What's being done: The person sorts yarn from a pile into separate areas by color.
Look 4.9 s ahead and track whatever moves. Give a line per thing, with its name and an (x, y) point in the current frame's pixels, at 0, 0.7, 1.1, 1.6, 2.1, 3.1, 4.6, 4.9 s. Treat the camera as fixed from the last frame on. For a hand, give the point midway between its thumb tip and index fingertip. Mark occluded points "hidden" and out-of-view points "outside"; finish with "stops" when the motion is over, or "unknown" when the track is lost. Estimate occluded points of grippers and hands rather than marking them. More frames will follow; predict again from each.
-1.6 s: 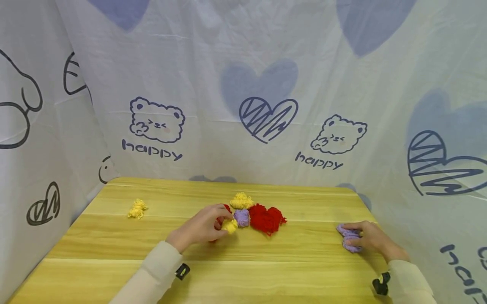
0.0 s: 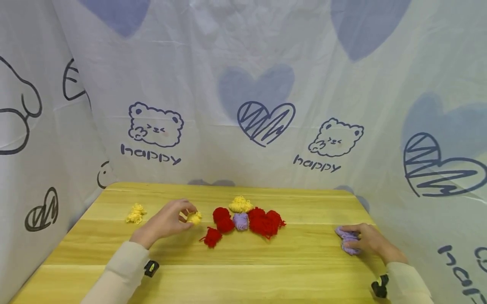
small yellow yarn ball: (195, 218) (184, 218) (181, 217) (179, 217) (175, 216) (163, 214) (152, 214) (152, 213)
left hand: (196, 216) (187, 215) (183, 216) (182, 216) (177, 214) (166, 212) (156, 210) (155, 210)

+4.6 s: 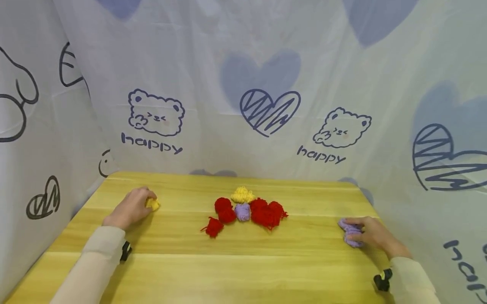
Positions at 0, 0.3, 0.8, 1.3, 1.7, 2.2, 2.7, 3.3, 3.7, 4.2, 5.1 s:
left hand: (158, 201) (157, 201) (162, 199) (179, 196) (186, 198) (192, 199) (204, 196) (221, 193) (231, 191) (238, 191) (243, 194)

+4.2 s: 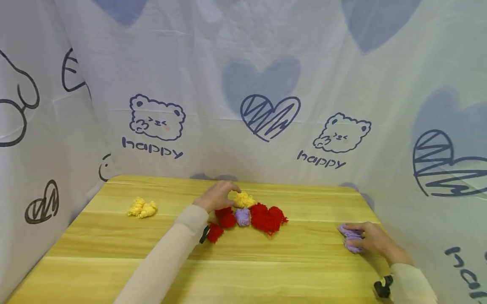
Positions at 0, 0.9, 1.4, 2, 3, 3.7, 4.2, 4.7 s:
large yellow yarn bundle: (243, 200) (243, 200) (246, 201) (246, 200) (241, 190) (232, 192) (224, 196) (215, 199)
left hand: (238, 196) (243, 198) (243, 200) (244, 199) (239, 189) (232, 192) (223, 194) (215, 197)

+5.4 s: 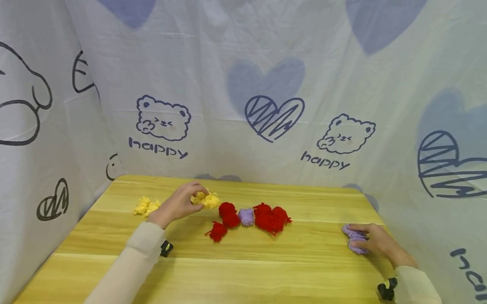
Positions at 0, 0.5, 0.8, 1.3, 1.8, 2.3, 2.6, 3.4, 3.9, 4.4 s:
large yellow yarn bundle: (205, 200) (197, 201) (192, 198) (185, 200) (181, 203) (178, 206) stops
left hand: (208, 198) (199, 199) (194, 197) (188, 199) (183, 202) (180, 203) stops

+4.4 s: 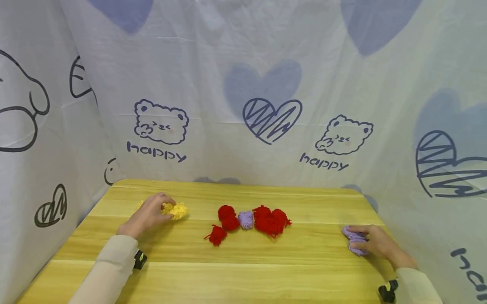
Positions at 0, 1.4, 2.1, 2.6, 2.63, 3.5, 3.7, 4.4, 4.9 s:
left hand: (177, 208) (174, 210) (173, 208) (186, 207) (187, 208) (209, 225) (212, 226) (218, 233) (220, 233)

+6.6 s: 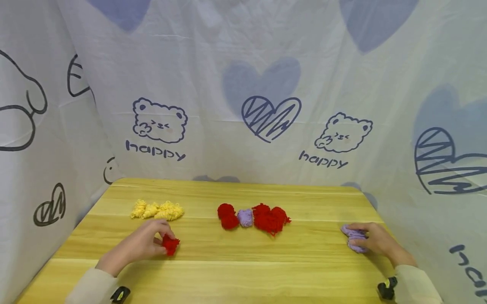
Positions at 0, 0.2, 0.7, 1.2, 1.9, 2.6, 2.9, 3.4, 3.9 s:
small red yarn ball: (170, 245) (164, 247) (156, 253) (155, 254) stops
left hand: (175, 242) (170, 245) (162, 250) (161, 251) (161, 252) (160, 252) (167, 242) (188, 232) (201, 229)

